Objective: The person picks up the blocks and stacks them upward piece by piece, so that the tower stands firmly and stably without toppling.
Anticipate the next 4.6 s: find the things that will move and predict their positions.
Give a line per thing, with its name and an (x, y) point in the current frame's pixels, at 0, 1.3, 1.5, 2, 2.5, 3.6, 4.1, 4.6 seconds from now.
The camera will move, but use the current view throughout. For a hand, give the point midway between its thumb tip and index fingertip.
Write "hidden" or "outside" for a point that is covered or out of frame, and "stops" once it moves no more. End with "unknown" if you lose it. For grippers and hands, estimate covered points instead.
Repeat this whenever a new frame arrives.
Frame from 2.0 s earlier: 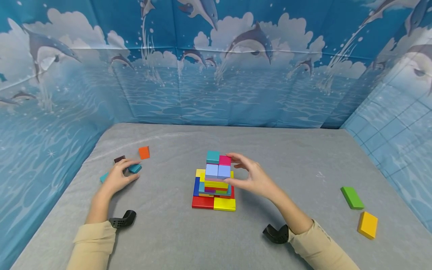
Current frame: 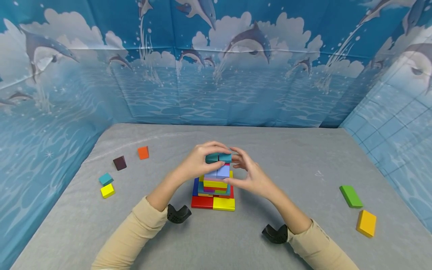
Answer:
yellow cube block: (107, 191) (107, 191) (107, 191) (107, 191) (108, 190) (204, 168) (211, 169) (211, 168)
left hand: (234, 159) (212, 157) (189, 161) (130, 181) (118, 190) (212, 172) (218, 172) (219, 170)

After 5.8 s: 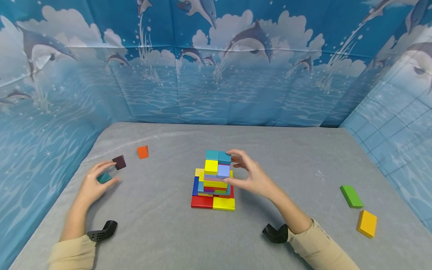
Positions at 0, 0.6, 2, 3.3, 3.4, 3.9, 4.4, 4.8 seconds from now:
light teal cube block: (105, 178) (105, 179) (223, 167) stops
left hand: (125, 171) (116, 176) (232, 170) (217, 165) stops
right hand: (232, 166) (233, 166) (234, 166) (233, 166) (233, 166) (268, 163) (353, 189) (363, 203)

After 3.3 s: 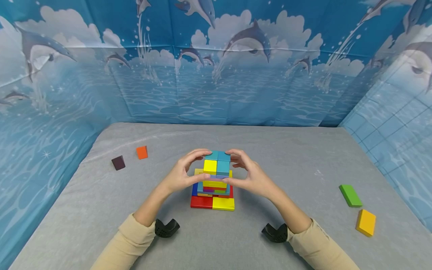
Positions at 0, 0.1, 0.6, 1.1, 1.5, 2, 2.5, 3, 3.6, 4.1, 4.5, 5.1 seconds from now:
green rectangular block: (350, 196) (350, 196) (350, 196) (350, 196) (350, 196) (344, 192) (331, 189) (312, 174) (235, 151) (218, 152) stops
right hand: (232, 166) (232, 166) (267, 163) (352, 188) (362, 202) (348, 194) (338, 191) (323, 176) (248, 154) (230, 153) (229, 154) (279, 156)

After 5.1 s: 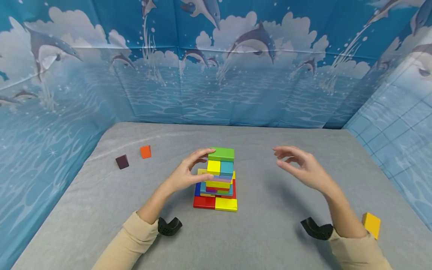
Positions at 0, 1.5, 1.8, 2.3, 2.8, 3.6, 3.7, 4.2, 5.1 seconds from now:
golden yellow rectangular block: (372, 225) (359, 216) (342, 200) (279, 169) (230, 165) (220, 163) stops
right hand: (283, 158) (366, 216) (351, 200) (290, 172) (243, 167) (234, 164) (234, 162) stops

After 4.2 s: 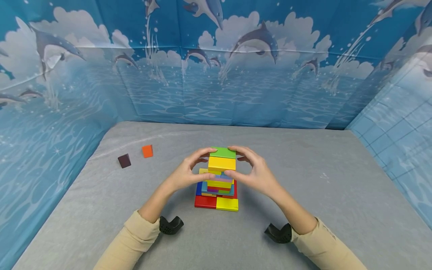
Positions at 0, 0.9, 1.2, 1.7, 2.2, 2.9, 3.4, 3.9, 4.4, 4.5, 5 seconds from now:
orange triangular block: (147, 151) (147, 151) (147, 150) (155, 152) (193, 138) (223, 149) stops
left hand: (222, 162) (166, 145) (159, 148) (165, 152) (199, 140) (229, 149) (231, 151) (194, 142) (150, 153) (144, 154) (137, 159)

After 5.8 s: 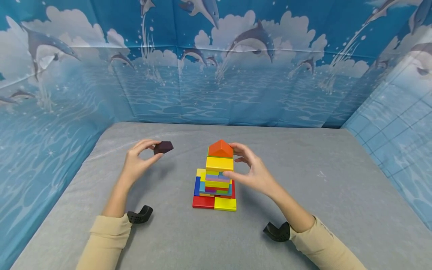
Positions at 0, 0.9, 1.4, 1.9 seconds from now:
dark brown triangular block: (163, 147) (218, 161) (220, 160) (221, 159)
left hand: (167, 149) (223, 165) (227, 163) (228, 163)

